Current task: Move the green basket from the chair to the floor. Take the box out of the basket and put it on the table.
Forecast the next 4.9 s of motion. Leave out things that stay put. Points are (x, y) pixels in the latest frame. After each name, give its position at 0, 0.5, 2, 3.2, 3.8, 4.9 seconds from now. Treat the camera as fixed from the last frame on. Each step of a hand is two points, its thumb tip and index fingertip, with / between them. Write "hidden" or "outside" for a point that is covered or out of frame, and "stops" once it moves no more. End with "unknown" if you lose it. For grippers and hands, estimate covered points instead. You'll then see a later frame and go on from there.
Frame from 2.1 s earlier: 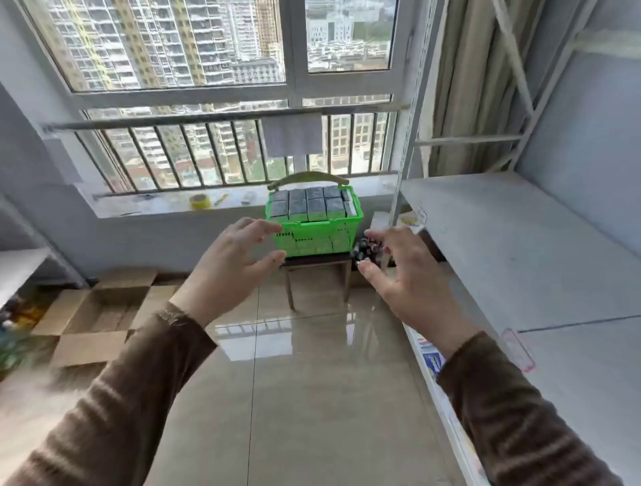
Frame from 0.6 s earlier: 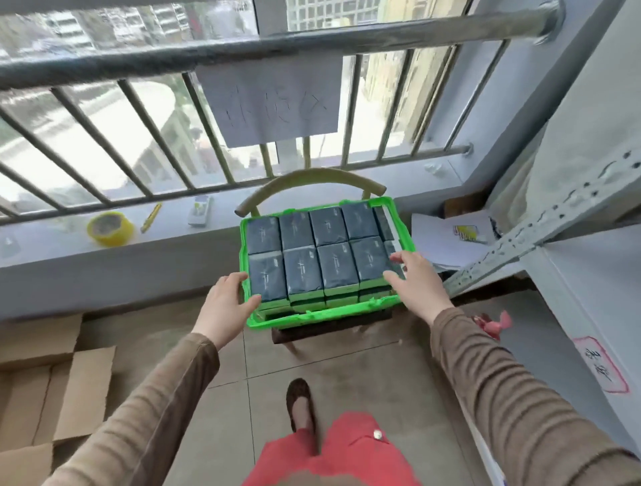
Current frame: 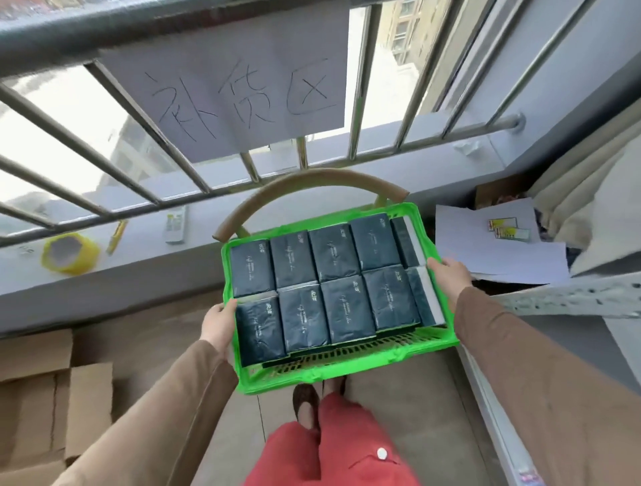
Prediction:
green plastic basket: (335, 298) (346, 332) outside outside outside outside
dark green tissue box: (251, 268) (251, 268) (251, 268) (251, 268) outside outside
left hand: (239, 302)/(243, 311) (247, 306)/(249, 310) outside outside outside outside
right hand: (428, 261)/(437, 265) (472, 345)/(468, 351) outside outside outside outside

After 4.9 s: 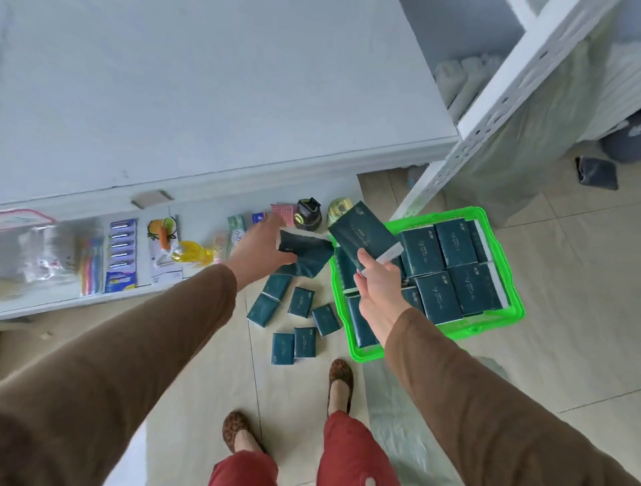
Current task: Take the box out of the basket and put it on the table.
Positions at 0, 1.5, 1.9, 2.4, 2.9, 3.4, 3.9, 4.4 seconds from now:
dark green tissue box: (304, 253) outside outside outside outside stops
dark green tissue box: (365, 234) outside outside outside outside stops
left hand: (295, 257)/(283, 223) outside outside outside outside outside (266, 282)/(288, 253) (366, 320)/(373, 277)
right hand: (357, 254)/(361, 260) outside outside outside outside (16, 241)/(37, 206) (314, 315)/(338, 292) (403, 334)/(432, 336)

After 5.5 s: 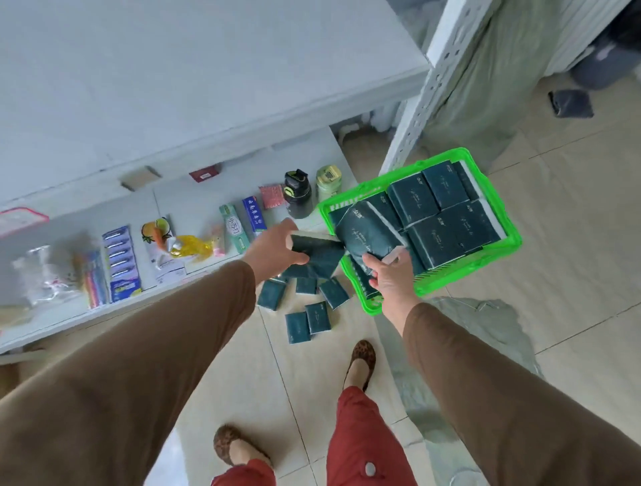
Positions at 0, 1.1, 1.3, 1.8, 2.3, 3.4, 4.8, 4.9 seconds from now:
dark green tissue box: (317, 253) outside outside outside outside hidden hidden hidden
dark green tissue box: (369, 234) outside outside outside outside stops
left hand: (308, 258)/(298, 231) outside outside outside outside (133, 240)/(152, 203) (396, 196)/(411, 187) (390, 201)/(400, 190)
right hand: (362, 256)/(382, 255) outside outside outside outside (221, 272)/(241, 241) (433, 255)/(461, 251) (430, 254)/(462, 250)

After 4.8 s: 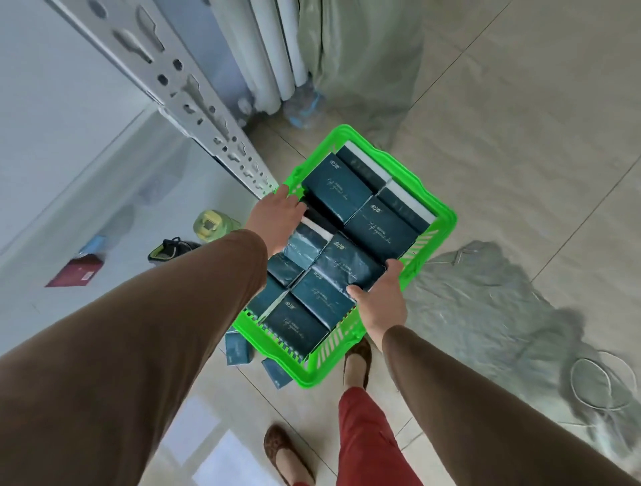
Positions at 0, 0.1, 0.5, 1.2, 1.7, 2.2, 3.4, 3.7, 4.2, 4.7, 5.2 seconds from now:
dark green tissue box: (309, 240) (298, 245) (251, 293) outside outside outside outside stops
dark green tissue box: (350, 266) (347, 266) (329, 282) outside outside outside outside stops
left hand: (280, 231)/(295, 210) (273, 244)/(279, 224) (248, 304)/(230, 278) outside outside outside outside outside outside (268, 257)/(279, 217) (322, 182)/(345, 163)
right hand: (352, 287)/(385, 264) (348, 288)/(385, 262) (339, 296)/(363, 281) outside outside outside outside outside outside/(110, 446) (350, 295)/(380, 262) (379, 250)/(405, 222)

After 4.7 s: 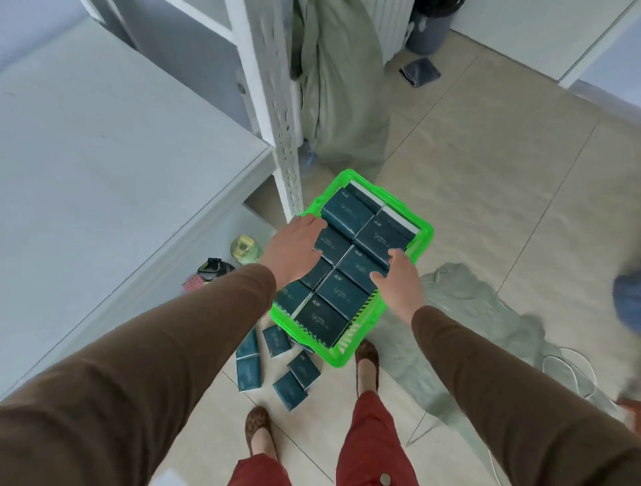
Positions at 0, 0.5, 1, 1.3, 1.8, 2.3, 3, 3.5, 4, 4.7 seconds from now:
dark green tissue box: (347, 212) (353, 216) (321, 231) (187, 332) outside outside outside outside outside outside
dark green tissue box: (382, 238) (379, 238) (365, 242) (272, 298) outside outside outside outside outside outside
left hand: (318, 247)/(324, 221) (336, 207)/(352, 194) (308, 244)/(301, 222) (177, 356)/(152, 341) outside unknown
right hand: (373, 273)/(390, 252) (382, 254)/(399, 233) (368, 255)/(379, 241) (291, 320)/(301, 285) outside outside outside outside outside (166, 481)/(175, 435)

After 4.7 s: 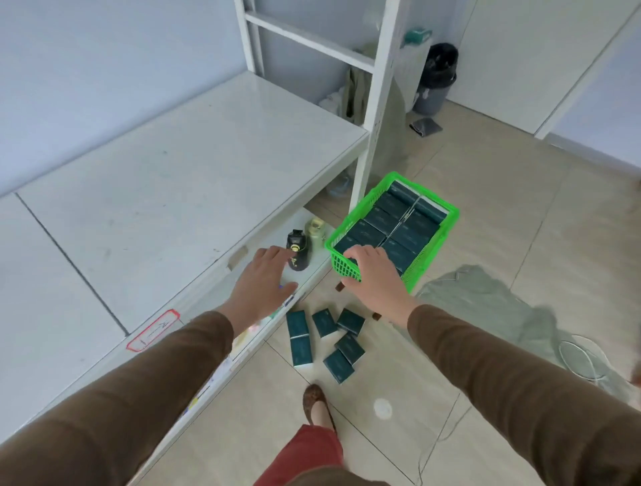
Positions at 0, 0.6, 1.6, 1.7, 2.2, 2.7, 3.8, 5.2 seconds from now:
dark green tissue box: (350, 243) (350, 243) (361, 249) (359, 240) (243, 327) outside outside hidden
dark green tissue box: (379, 273) (379, 273) (381, 264) (385, 256) (304, 301) outside outside hidden
left hand: (294, 283)/(292, 253) (360, 246)/(358, 231) (350, 240)/(353, 239) (347, 241)/(349, 232) (246, 348)/(223, 337) outside outside (224, 326)/(218, 296)
right hand: (346, 276)/(346, 255) (400, 259)/(401, 250) (387, 273)/(395, 265) (391, 266)/(398, 257) (320, 311)/(331, 291) (25, 440)/(40, 399) outside (276, 319)/(282, 291)

